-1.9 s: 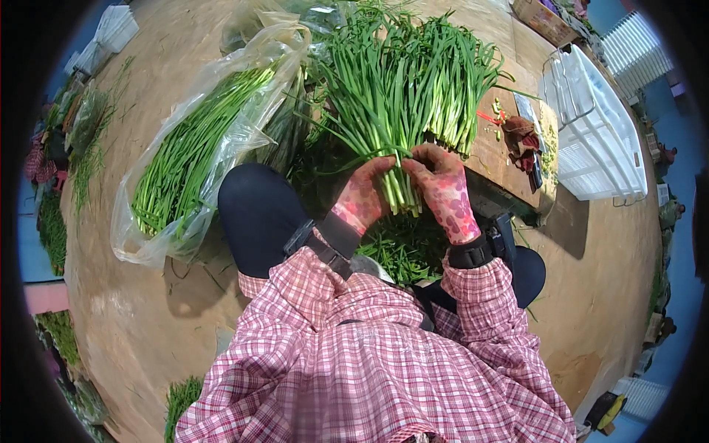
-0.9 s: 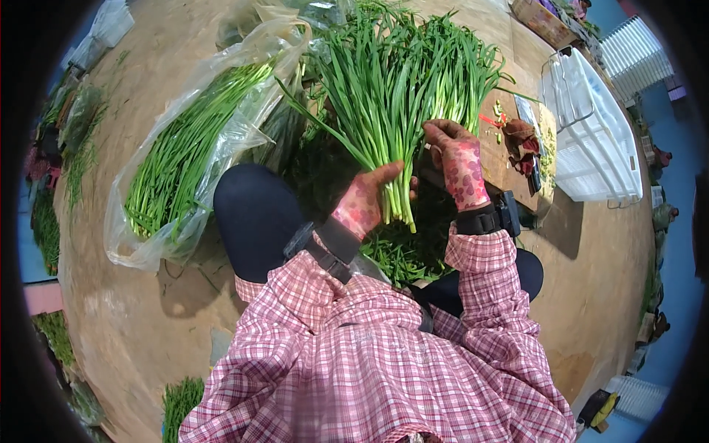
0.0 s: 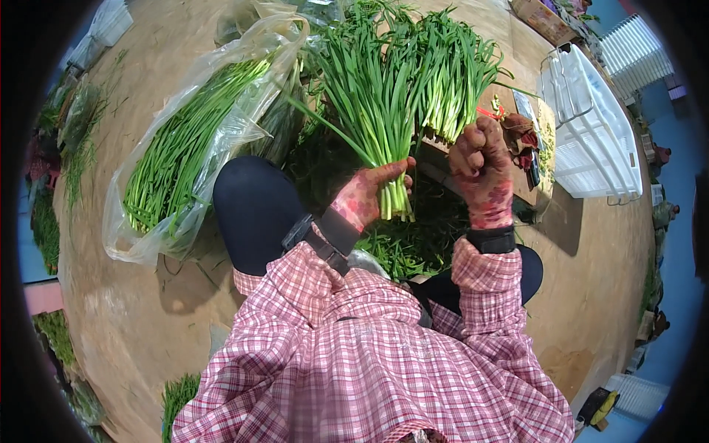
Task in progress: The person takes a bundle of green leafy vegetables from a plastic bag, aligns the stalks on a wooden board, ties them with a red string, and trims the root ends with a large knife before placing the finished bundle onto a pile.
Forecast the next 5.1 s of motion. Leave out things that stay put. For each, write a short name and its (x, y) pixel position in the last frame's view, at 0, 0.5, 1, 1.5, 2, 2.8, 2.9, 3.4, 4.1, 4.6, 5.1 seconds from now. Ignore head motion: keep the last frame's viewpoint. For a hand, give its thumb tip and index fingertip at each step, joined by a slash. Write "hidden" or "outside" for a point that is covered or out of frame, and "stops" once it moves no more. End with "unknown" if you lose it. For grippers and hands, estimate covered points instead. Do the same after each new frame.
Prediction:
left hand: (395, 162)/(410, 164) (384, 151)/(411, 156) (404, 167)/(408, 162) (407, 173)/(412, 171) (403, 167)/(410, 167) (382, 171)/(399, 170) (387, 173)/(395, 176) (395, 163)/(412, 164) (402, 169)/(415, 169) (404, 166)/(411, 169) (399, 161)/(413, 164)
right hand: (483, 124)/(474, 125) (426, 163)/(423, 171) (429, 191)/(442, 170) (411, 191)/(416, 190) (392, 151)/(399, 148) (424, 151)/(423, 142) (418, 154)/(416, 151) (419, 146)/(417, 147) (403, 123)/(416, 116) (393, 136)/(401, 132) (482, 211)/(477, 210)

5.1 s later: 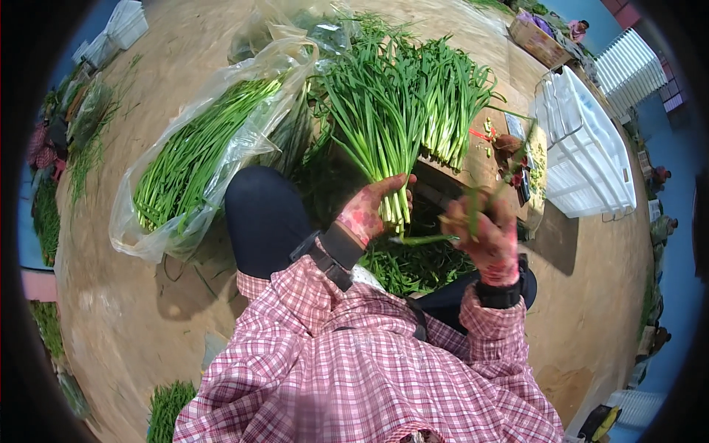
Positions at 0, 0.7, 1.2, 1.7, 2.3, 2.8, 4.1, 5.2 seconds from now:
bunch of green chives: (379, 131) (380, 127) (386, 94) (420, 49) (340, 99) (455, 84) (450, 105) (441, 99)
left hand: (397, 177)/(409, 181) (391, 170)/(404, 177) (407, 152)/(407, 130) (416, 114)/(404, 88) (386, 137)/(393, 130) (451, 59)/(439, 57) (443, 106)/(442, 85) (448, 129)/(461, 123)
right hand: (469, 216)/(465, 216) (391, 209)/(401, 193) (415, 141)/(429, 112) (400, 85)/(402, 76) (372, 192)/(389, 165) (425, 138)/(429, 133) (473, 139)/(473, 137) (497, 147)/(490, 147)

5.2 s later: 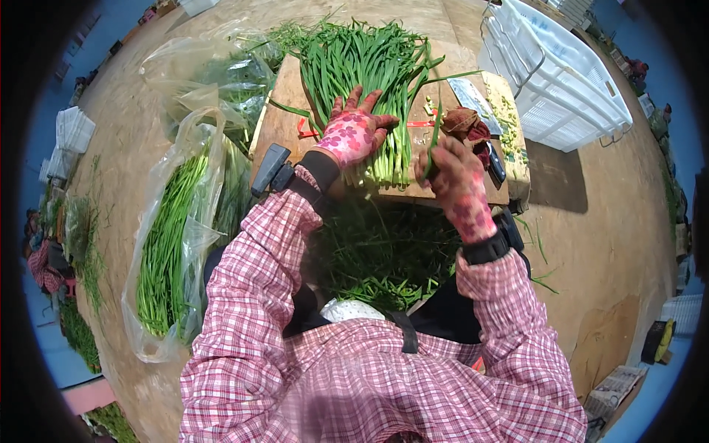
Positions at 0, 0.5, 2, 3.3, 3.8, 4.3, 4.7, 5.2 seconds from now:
bunch of green chives: (363, 102) (357, 88) stops
long clear plastic bag of chives: (177, 238) (177, 238) (191, 238) (197, 250) (201, 234) (201, 252) (200, 246) (207, 245)
left hand: (381, 135)/(395, 119) (381, 133)/(395, 116) (214, 169)/(203, 169) (205, 170)/(200, 172) (221, 170)/(215, 166) (224, 165)/(219, 162) (209, 163)/(213, 164) (204, 161)/(207, 152)
right hand: (433, 149)/(426, 150) (342, 233)/(352, 230) (233, 149)/(238, 153) (226, 167)/(229, 165) (226, 169)/(228, 172) (226, 158)/(228, 150) (230, 154)/(226, 143) (236, 159)/(238, 155)

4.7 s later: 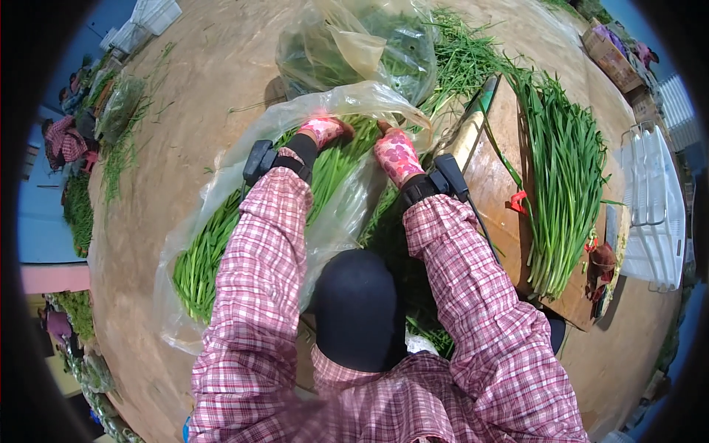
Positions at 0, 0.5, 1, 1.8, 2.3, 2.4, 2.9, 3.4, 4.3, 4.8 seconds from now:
bunch of green chives: hidden hidden (309, 171) (323, 164) (308, 179) (304, 181) (308, 193) (304, 189) (545, 411) (467, 325)
long clear plastic bag of chives: (277, 213) (283, 211) (276, 211) (278, 203) (278, 198) (263, 216) stops
left hand: (339, 130)/(340, 131) (349, 134)/(353, 122) (363, 135)/(348, 127) (356, 124)/(348, 122) (339, 132)/(342, 109) (342, 128)/(340, 104) (332, 115)/(351, 113) (325, 177)/(339, 164) (323, 286)/(465, 285) (475, 352)/(494, 333)
right hand: (382, 141)/(378, 123) (381, 148)/(382, 143) (372, 135)/(368, 141) (363, 125)/(356, 127) (388, 84)/(376, 89) (348, 110)/(347, 103) (328, 126)/(334, 113) (331, 40)/(325, 43) unknown

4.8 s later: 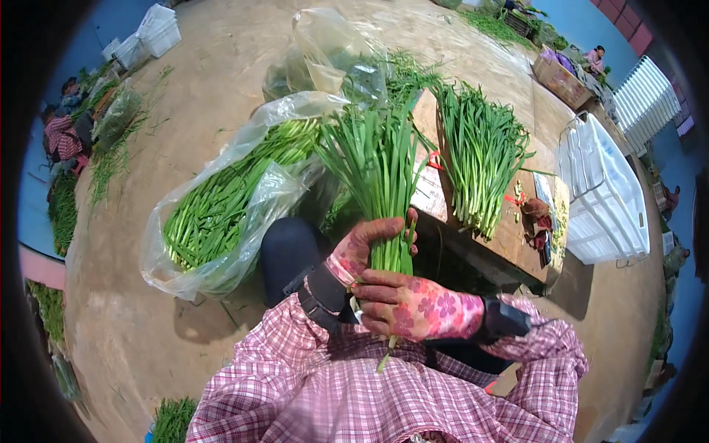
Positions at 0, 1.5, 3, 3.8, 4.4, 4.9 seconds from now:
bunch of green chives: (382, 194) (435, 85) (303, 206) (309, 212) (322, 216) (312, 209)
left hand: (395, 220)/(413, 216) (436, 116)/(435, 110) (298, 215)/(275, 161) (296, 216)/(275, 166) (324, 236)/(311, 174) (301, 223)/(288, 167)
right hand: (387, 325)/(372, 318) (437, 123)/(435, 85) (438, 237)/(438, 227) (427, 236)/(418, 228) (434, 234)/(422, 232) (454, 234)/(443, 228)

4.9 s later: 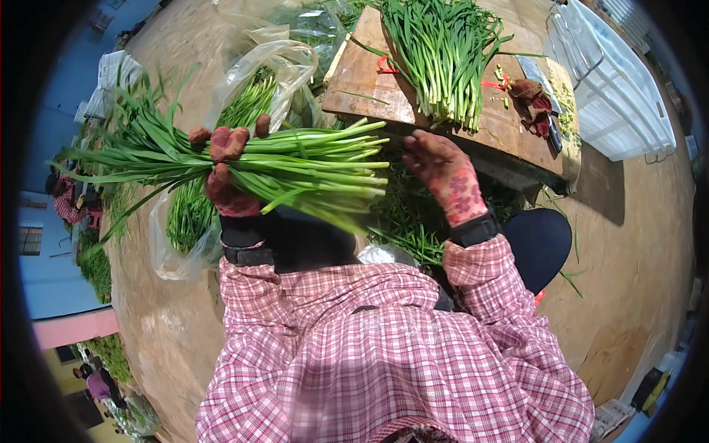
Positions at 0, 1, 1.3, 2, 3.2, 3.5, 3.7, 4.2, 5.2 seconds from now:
bunch of green chives: (233, 161) (225, 165) (238, 160) (221, 154) (239, 104) (270, 108) (277, 111) (234, 114) (240, 116)
left hand: (225, 177)/(199, 134) (208, 173)/(184, 140) (226, 171)/(197, 135) (213, 151)/(197, 120) (260, 97)/(269, 87) (282, 87)/(287, 81) (281, 92)/(288, 86) (226, 93)/(233, 90) (222, 96)/(235, 88)
right hand: (422, 138)/(410, 135) (437, 135)/(435, 134) (371, 169)/(366, 161) (448, 143)/(453, 132) (413, 130)/(401, 131) (372, 144)/(371, 124) (385, 143)/(386, 133) (456, 180)/(458, 173) (402, 174)/(403, 158)

